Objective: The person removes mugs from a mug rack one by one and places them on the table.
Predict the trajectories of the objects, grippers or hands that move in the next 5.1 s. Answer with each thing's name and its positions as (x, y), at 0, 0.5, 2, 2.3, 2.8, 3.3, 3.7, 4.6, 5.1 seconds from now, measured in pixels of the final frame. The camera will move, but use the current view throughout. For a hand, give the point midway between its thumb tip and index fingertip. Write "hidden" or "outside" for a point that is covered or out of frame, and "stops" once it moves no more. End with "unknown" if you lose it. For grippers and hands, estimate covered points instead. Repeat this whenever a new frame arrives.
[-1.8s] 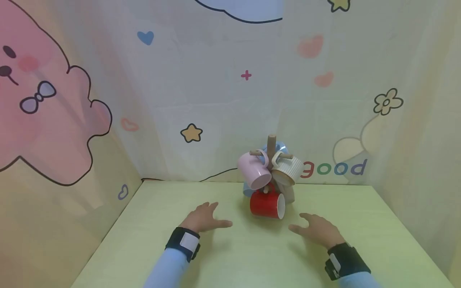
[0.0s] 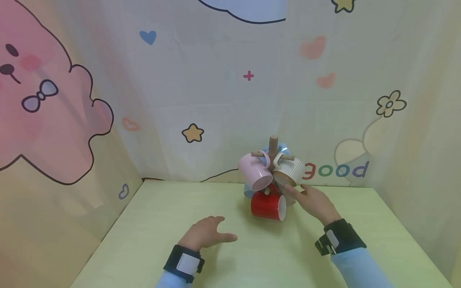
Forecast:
white ribbed mug: (290, 172) (290, 171) (297, 169) (302, 170) (306, 174) (302, 185) (295, 194) (270, 224) (260, 232)
left hand: (233, 223) (233, 225) (232, 228) (233, 229) (234, 227) (235, 226) (236, 225) (243, 224) (247, 232)
right hand: (292, 184) (289, 174) (297, 165) (302, 165) (305, 169) (302, 179) (296, 188) (272, 216) (262, 225)

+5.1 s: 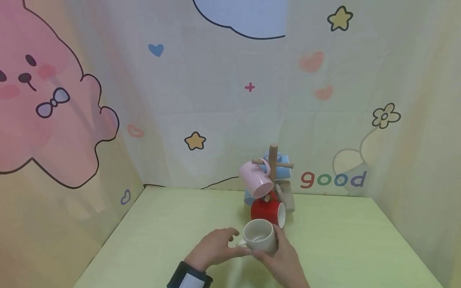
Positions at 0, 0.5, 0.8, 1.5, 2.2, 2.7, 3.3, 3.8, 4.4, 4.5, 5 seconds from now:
white ribbed mug: (259, 238) (256, 242) (256, 244) (254, 246) (241, 245) (218, 239) (175, 232) (149, 234) (145, 236) stops
left hand: (247, 238) (247, 249) (247, 249) (244, 249) (232, 246) (213, 239) (174, 234) (150, 237) (145, 239) stops
right hand: (261, 230) (256, 235) (256, 237) (255, 241) (262, 249) (281, 264) (287, 268) stops

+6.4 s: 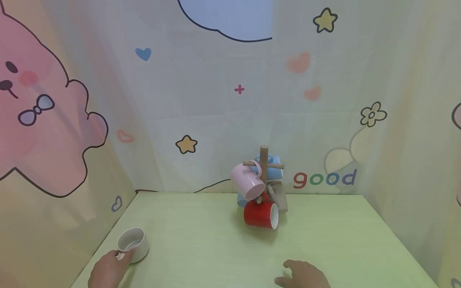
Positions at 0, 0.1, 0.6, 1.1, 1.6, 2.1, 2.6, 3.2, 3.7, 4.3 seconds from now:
right hand: (280, 269) (280, 269) (282, 268) (282, 268) (282, 268) (282, 265) (283, 263) (284, 259) stops

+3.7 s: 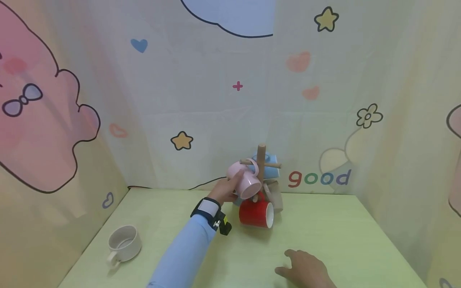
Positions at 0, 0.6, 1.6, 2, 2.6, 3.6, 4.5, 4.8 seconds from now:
pink mug: (244, 180) (244, 180) (232, 183) (228, 193) (236, 214) (260, 243) (261, 241) (266, 238)
left hand: (243, 175) (248, 171) (234, 175) (231, 183) (240, 203) (259, 231) (254, 228) (245, 218)
right hand: (280, 257) (281, 256) (280, 256) (279, 248) (272, 235) (262, 234) (262, 231) (267, 230)

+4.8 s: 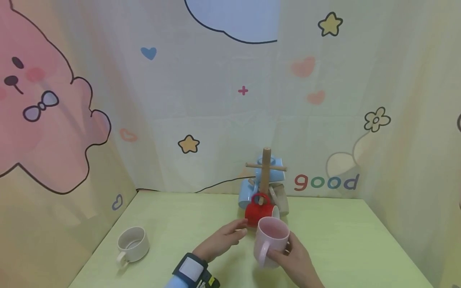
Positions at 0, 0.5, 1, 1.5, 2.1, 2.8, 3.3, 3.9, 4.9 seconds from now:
pink mug: (272, 241) (273, 238) (271, 237) (269, 237) (268, 239) (258, 245) (234, 245) (187, 237) (161, 239)
left hand: (251, 221) (256, 225) (263, 244) (265, 245) (264, 245) (248, 246) (227, 245) (184, 240) (161, 244)
right hand: (273, 232) (273, 229) (272, 230) (271, 232) (271, 234) (266, 241) (273, 254) (276, 264) unknown

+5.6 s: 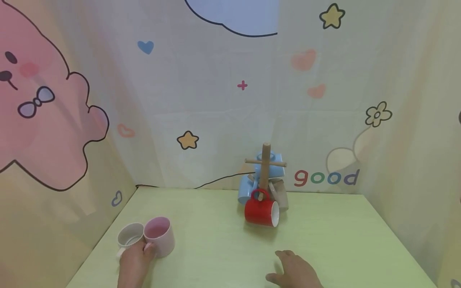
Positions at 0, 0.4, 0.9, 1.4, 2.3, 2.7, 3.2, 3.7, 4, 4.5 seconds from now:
left hand: (160, 243) (158, 232) (190, 216) (223, 221) (234, 228) stops
right hand: (271, 260) (271, 259) (271, 253) (268, 236) (268, 213) (269, 207) (268, 205) (267, 206) stops

